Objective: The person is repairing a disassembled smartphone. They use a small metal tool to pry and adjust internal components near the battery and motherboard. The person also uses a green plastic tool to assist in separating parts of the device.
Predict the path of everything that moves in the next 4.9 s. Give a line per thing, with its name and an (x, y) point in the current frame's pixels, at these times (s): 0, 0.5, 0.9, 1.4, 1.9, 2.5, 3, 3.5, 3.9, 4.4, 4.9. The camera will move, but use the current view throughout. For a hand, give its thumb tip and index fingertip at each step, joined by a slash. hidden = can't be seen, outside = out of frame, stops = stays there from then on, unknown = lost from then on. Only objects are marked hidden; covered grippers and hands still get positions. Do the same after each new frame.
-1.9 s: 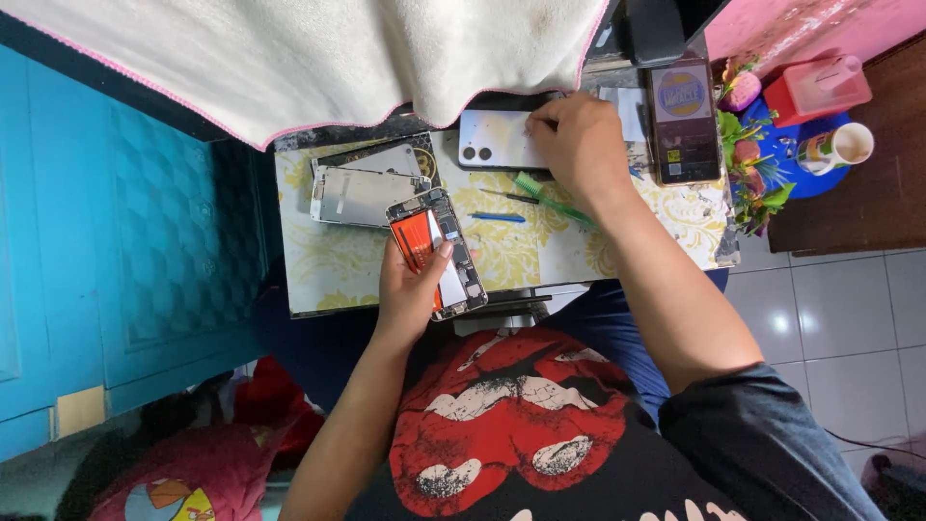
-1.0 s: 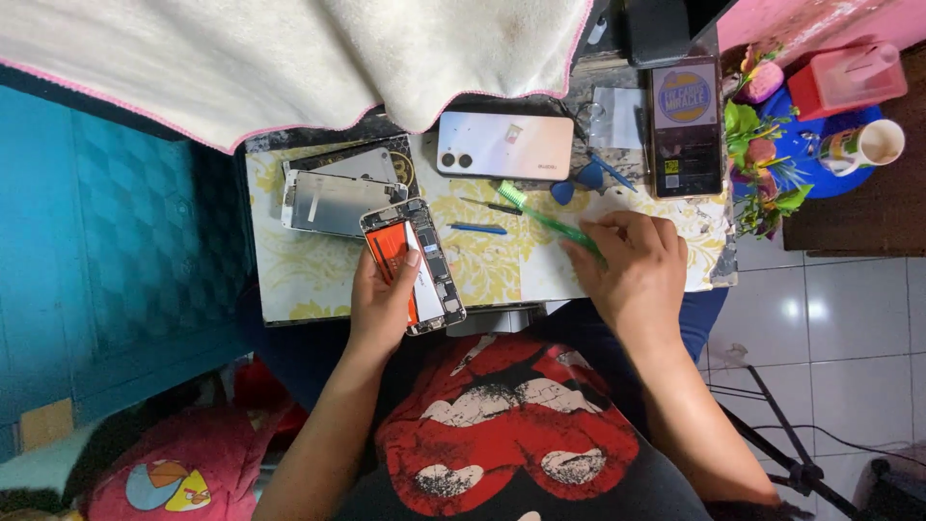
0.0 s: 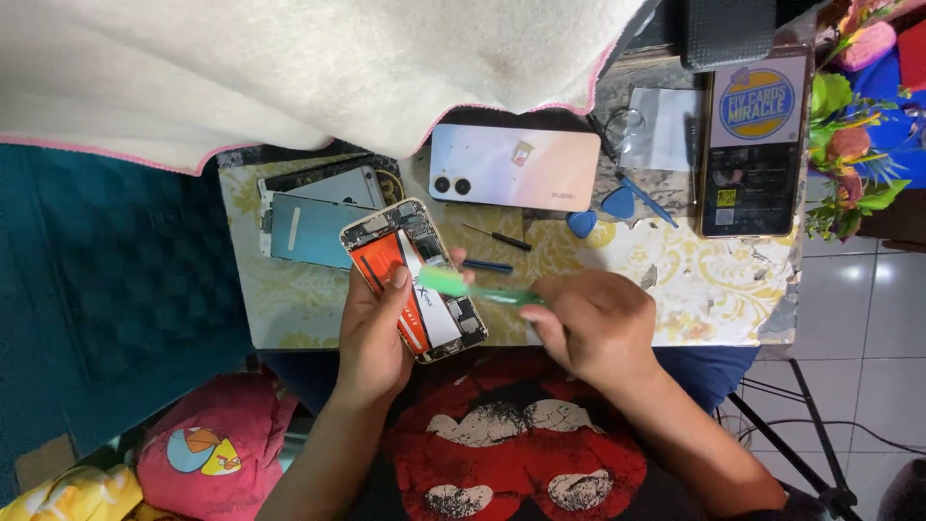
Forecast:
opened phone with orange battery: (415, 281) (406, 282) (396, 280) (401, 284) (403, 286) (386, 316) (365, 343) (351, 365) (372, 342) (374, 330) (386, 343)
green toothbrush: (489, 292) (507, 265) (520, 264) (513, 244) (515, 250) (527, 242) (538, 274) (531, 314) stops
left hand: (408, 271)/(406, 235) (394, 273)/(390, 240) (392, 270)/(391, 236) (394, 274)/(396, 235) (410, 272)/(404, 230) (384, 304)/(382, 257) (370, 367)/(356, 290) (385, 424)/(337, 340) (405, 388)/(328, 299) (401, 388)/(292, 314) (387, 417)/(278, 369)
right hand: (524, 304)/(540, 287) (534, 290)/(556, 280) (546, 291)/(562, 275) (544, 289)/(562, 288) (536, 286)/(566, 280) (557, 270)/(574, 266) (575, 280)/(580, 264) (434, 398)/(426, 372) (441, 393)/(441, 371) (444, 373)/(449, 346) (461, 357)/(462, 336)

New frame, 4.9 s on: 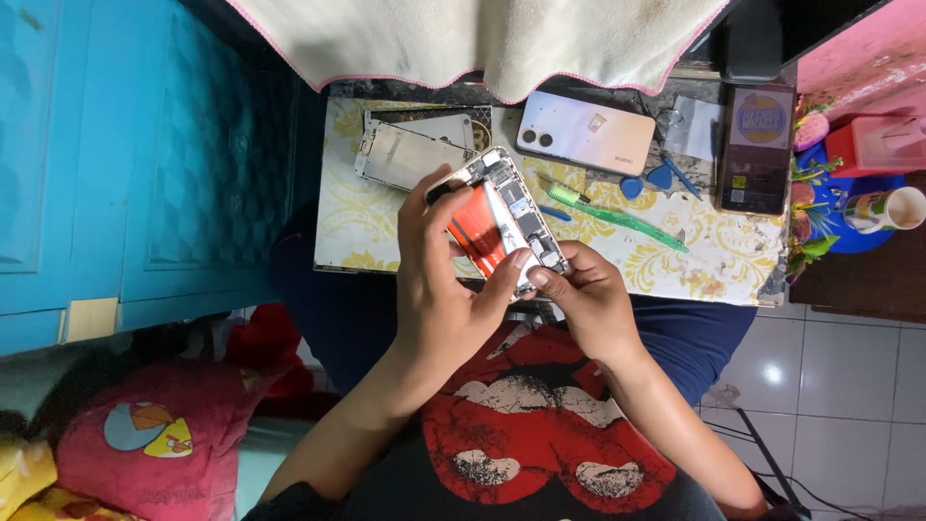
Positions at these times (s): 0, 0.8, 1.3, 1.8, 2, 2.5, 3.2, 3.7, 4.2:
opened phone with orange battery: (499, 226) (485, 230) (507, 269) (500, 276) (467, 268) (437, 264) (438, 270) (440, 258) (440, 273)
green toothbrush: (618, 217) (618, 217) (618, 217) (618, 217) (618, 217) (596, 209) (620, 221) (653, 198) (695, 224)
left hand: (526, 253)/(463, 185) (492, 254)/(486, 222) (504, 281)/(508, 275) (499, 279)/(498, 258) (479, 264)/(451, 185) (446, 258)/(423, 195) (447, 262)/(427, 205) (452, 248)/(431, 192) (451, 262)/(433, 207)
right hand: (535, 273)/(534, 258) (545, 272)/(537, 259) (541, 218)/(544, 210) (559, 208)/(565, 218) (627, 200)/(635, 187) (613, 226)/(613, 217) (644, 233)/(634, 225) (652, 220)/(652, 204) (603, 207)/(607, 207)

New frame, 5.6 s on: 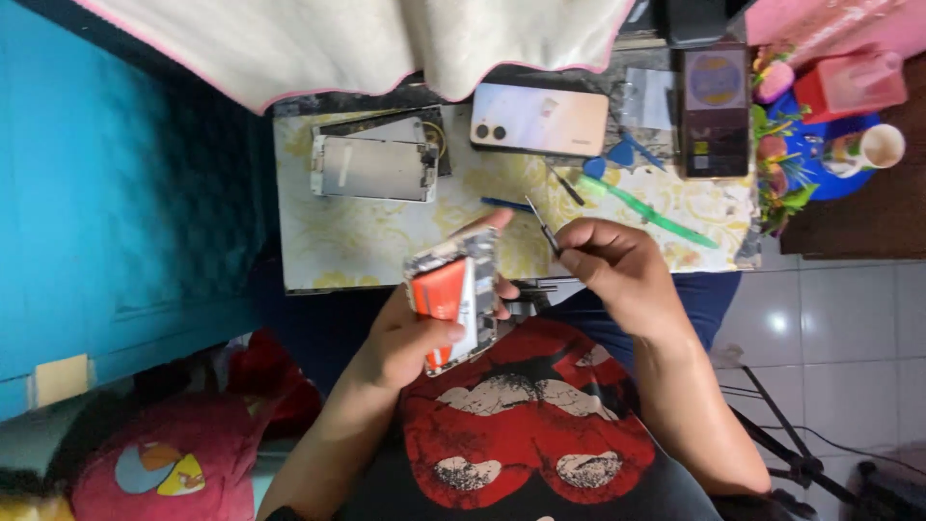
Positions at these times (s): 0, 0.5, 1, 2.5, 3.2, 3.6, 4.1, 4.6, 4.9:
opened phone with orange battery: (454, 300) (486, 296) (434, 285) (407, 263) (415, 268) (440, 303) (443, 311) (443, 278) (443, 258)
small black-handled screwdriver: (564, 182) (564, 182) (564, 182) (519, 238) (528, 260) (515, 231) (526, 239) (554, 234) (522, 233)
slim dark metal screwdriver: (544, 227) (523, 249) (636, 151) stops
left hand: (470, 331)/(492, 229) (491, 338)/(522, 226) (450, 303)/(423, 207) (354, 228)/(364, 199) (376, 240)/(363, 182) (440, 314)/(430, 201) (443, 321)/(441, 212) (446, 275)/(436, 192) (447, 254)/(433, 180)
right hand: (566, 255)/(562, 246) (539, 278)/(525, 279) (654, 183)/(658, 178) (546, 243)/(522, 236) (532, 269)/(517, 238) (542, 252)/(526, 250) (546, 246)/(520, 256) (555, 240)/(560, 231) (520, 236)/(523, 229)

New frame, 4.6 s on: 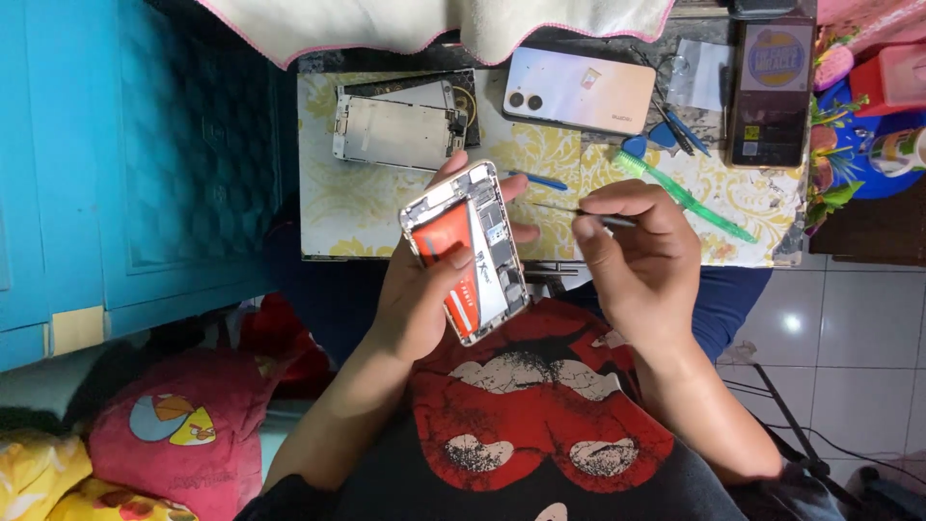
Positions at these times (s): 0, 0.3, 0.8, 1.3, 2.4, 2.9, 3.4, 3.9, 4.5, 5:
opened phone with orange battery: (466, 253) (466, 232) (463, 217) (452, 217) (450, 239) (429, 230) (447, 245) stops
small black-handled screwdriver: (586, 214) (552, 210) (506, 174) (484, 192) (516, 196) (533, 224) (524, 222) (492, 208) (487, 202) (481, 203)
left hand: (470, 250)/(464, 160) (471, 228)/(461, 148) (465, 184)/(454, 143) (472, 192)/(450, 154) (450, 206)/(430, 151) (417, 220)/(407, 148) (452, 239)/(438, 166) (467, 216)/(454, 169) stops
right hand: (587, 220)/(593, 211) (551, 214)/(555, 207) (517, 182)/(527, 184) (497, 201)/(497, 198) (535, 206)/(530, 200) (552, 232)/(548, 227) (528, 235)/(530, 227) (513, 224)/(516, 212) (507, 219)/(508, 207) (502, 221)/(504, 209)

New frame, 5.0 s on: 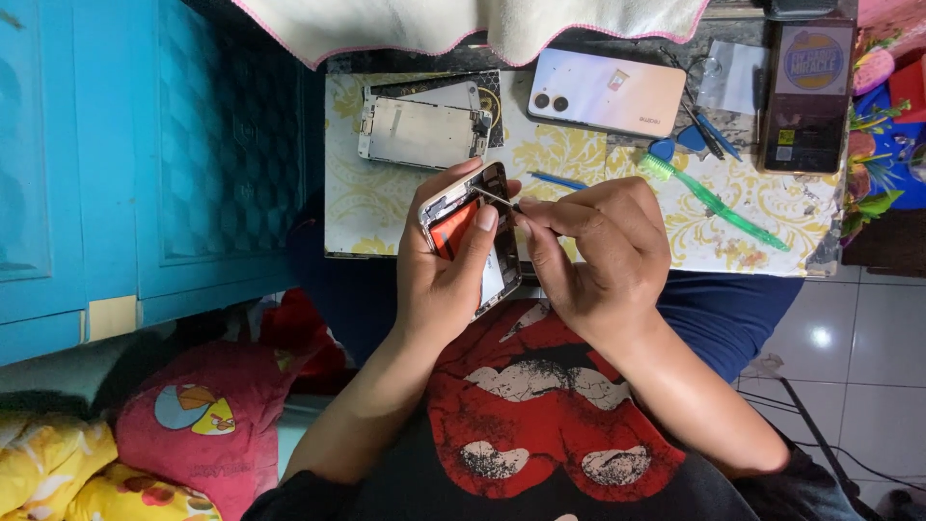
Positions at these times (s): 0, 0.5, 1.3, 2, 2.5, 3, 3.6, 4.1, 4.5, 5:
opened phone with orange battery: (472, 240) (482, 242) (495, 244) stops
small black-handled screwdriver: (508, 204) (511, 188) (515, 180) (519, 179) (515, 183) (515, 178) (515, 172) (526, 176) (530, 173) (505, 175)
left hand: (491, 218)/(479, 172) (497, 217)/(492, 171) (502, 211)/(495, 174) (503, 209)/(496, 175) (500, 209)/(492, 174) (500, 207)/(493, 172) (498, 200)/(490, 173) (494, 193)/(489, 172) (494, 196)/(487, 175) (492, 202)/(488, 177)
right hand: (530, 222)/(532, 211) (523, 187)/(547, 202) (516, 184)/(526, 181) (510, 184)/(527, 177) (511, 178)/(538, 197) (521, 173)/(538, 188) (507, 175)/(505, 157) (505, 171)/(523, 157) (513, 169)/(528, 158) (507, 168)/(530, 186)

